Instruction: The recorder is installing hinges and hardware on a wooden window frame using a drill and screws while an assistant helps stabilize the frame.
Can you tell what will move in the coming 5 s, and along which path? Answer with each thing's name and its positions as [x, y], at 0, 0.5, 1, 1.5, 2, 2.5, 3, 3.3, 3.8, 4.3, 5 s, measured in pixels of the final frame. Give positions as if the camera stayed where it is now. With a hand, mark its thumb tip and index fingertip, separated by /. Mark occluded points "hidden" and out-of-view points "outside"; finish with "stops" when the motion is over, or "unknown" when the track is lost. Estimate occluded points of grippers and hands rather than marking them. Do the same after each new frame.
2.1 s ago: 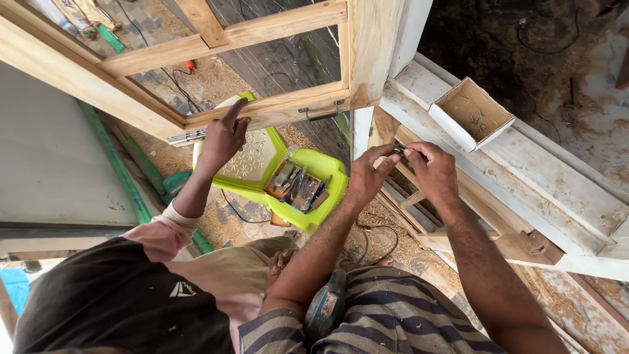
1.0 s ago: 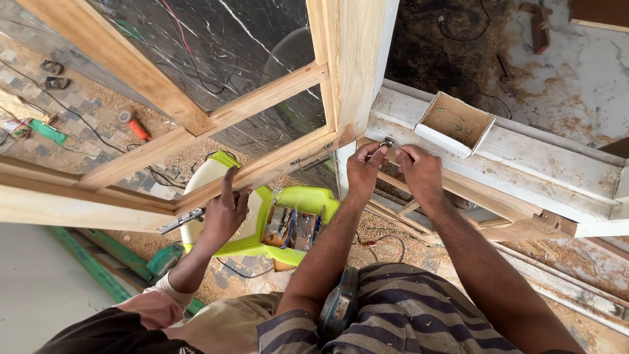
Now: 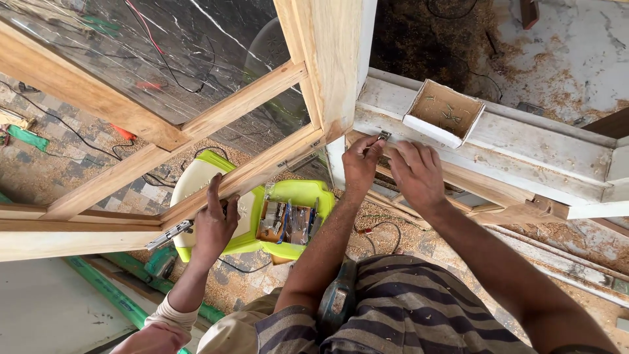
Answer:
teal corded electric drill: [337, 295] [337, 295] [337, 295] [337, 295] [337, 295] [337, 295] [337, 295] [337, 295] [337, 295] [344, 302] [410, 274]
right hand: [390, 164]/[392, 147] [391, 148]/[391, 136] [392, 149]/[391, 138] [412, 201]/[411, 196] [454, 114]/[448, 114] [440, 109]/[429, 103] [476, 154]/[473, 147] [472, 156]/[471, 151] [459, 169]/[459, 166] [366, 296]/[342, 275] [442, 286]/[421, 263]

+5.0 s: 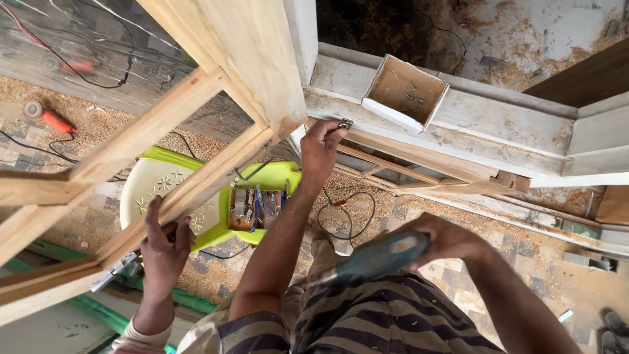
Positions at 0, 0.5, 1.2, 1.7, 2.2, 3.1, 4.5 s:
small metal latch bracket: [345, 124] [348, 111] [372, 124] [354, 114] [354, 116] [356, 115] [360, 119]
teal corded electric drill: [381, 257] [551, 210] [528, 195] [529, 193] [507, 192] [515, 201] [469, 246]
left hand: [345, 130]/[342, 124] [348, 119]/[346, 111] [413, 158]/[429, 144] [415, 148]/[435, 118] [421, 143]/[436, 116] [424, 143]/[434, 115] [359, 127]/[354, 121]
right hand: [410, 269]/[389, 247] [542, 245]/[516, 214] [512, 222]/[501, 193] [514, 220]/[503, 192] [487, 220]/[484, 197] [494, 229]/[490, 200] [450, 269]/[452, 238]

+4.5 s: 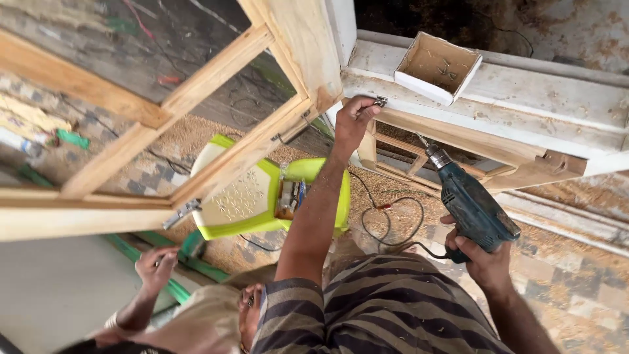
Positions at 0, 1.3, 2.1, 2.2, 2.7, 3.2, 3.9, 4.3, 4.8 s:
small metal latch bracket: [380, 101] [378, 100] [377, 101] [378, 101] [379, 100] [381, 99] [377, 102] [378, 96] [374, 84]
teal corded electric drill: [474, 209] [365, 180] [364, 173] [364, 172] [365, 173] [361, 171] [376, 176] [379, 190] [389, 196]
left hand: [379, 108]/[375, 103] [373, 108]/[371, 105] [373, 107]/[373, 106] [374, 108]/[373, 106] [376, 108]/[375, 106] [376, 107]/[376, 103] [374, 108]/[373, 105] [374, 102]/[375, 99] [368, 93]/[372, 88]
right hand: [458, 237]/[461, 207] [351, 208]/[385, 185] [353, 198]/[383, 178] [353, 198]/[383, 177] [352, 196]/[383, 177] [349, 195]/[379, 175] [359, 201]/[398, 182] [361, 216]/[396, 194] [374, 223]/[378, 209]

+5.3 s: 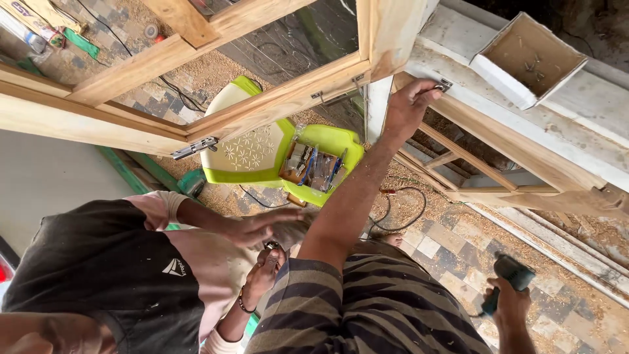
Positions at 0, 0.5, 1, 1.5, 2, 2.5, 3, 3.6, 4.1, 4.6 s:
small metal latch bracket: [443, 86] [451, 78] [453, 84] [446, 86] [452, 94] [488, 112] [493, 117] [492, 116] [495, 120] [498, 122]
teal corded electric drill: [509, 277] [483, 286] [455, 296] [445, 290] [438, 285] [513, 313] [486, 340] [486, 297] [470, 285] [471, 287]
left hand: [440, 92]/[439, 86] [447, 85]/[442, 78] [449, 90]/[446, 81] [443, 91]/[441, 87] [449, 101]/[448, 98] [481, 121]/[480, 118] [487, 123]/[484, 121] [484, 124]/[483, 119] [488, 128]/[486, 126] [491, 130]/[490, 126]
right hand: [498, 277]/[507, 274] [444, 93]/[444, 74] [450, 211]/[466, 206] [435, 290]/[449, 290] [433, 288]/[438, 287] [474, 308]/[497, 295] [448, 327]/[474, 321] [445, 305]/[459, 285] [433, 295]/[440, 277] [434, 298]/[440, 279]

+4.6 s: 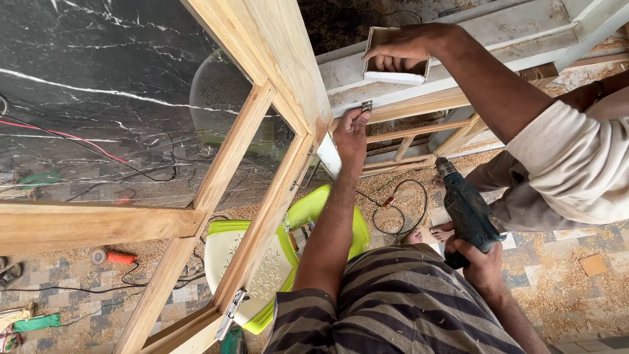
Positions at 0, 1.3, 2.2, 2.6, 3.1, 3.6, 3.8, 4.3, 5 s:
teal corded electric drill: [468, 211] [467, 211] [468, 207] [475, 205] [478, 217] [479, 208] [481, 208] [480, 208] [448, 201]
right hand: [459, 244]/[448, 227] [454, 244]/[446, 227] [457, 237]/[447, 224] [459, 237]/[453, 220] [459, 240]/[453, 220] [460, 239]/[453, 218] [460, 236]/[454, 219] [463, 242]/[457, 221] [433, 231]/[442, 200]

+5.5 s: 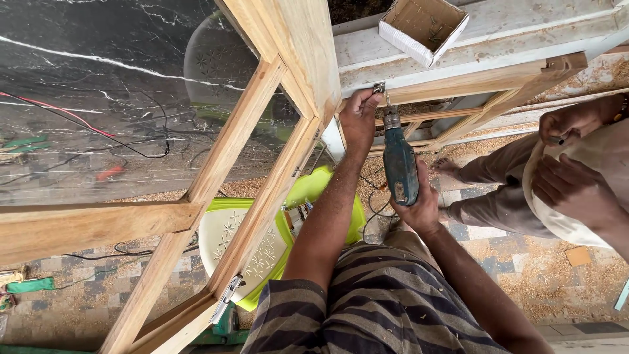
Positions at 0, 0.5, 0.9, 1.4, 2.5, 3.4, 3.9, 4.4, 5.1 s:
small metal latch bracket: [378, 88] [379, 87] [378, 85] [380, 88] [382, 84] [381, 87] [384, 90] [381, 87] [364, 75]
teal corded electric drill: [399, 164] [395, 159] [394, 156] [395, 159] [394, 159] [390, 153] [393, 156] [412, 178] [432, 213]
left hand: [378, 95]/[375, 93] [379, 95]/[377, 93] [379, 93]/[376, 92] [381, 96]/[378, 93] [379, 95]/[378, 90] [375, 96]/[374, 89] [379, 98]/[378, 91] [378, 101]/[375, 92] [498, 138]/[499, 130]
right hand: [393, 194]/[422, 157] [390, 187]/[418, 151] [389, 186]/[417, 149] [388, 189]/[419, 152] [396, 194]/[418, 150] [388, 189]/[415, 141] [390, 192]/[412, 145] [411, 215]/[436, 170] [432, 240]/[447, 202]

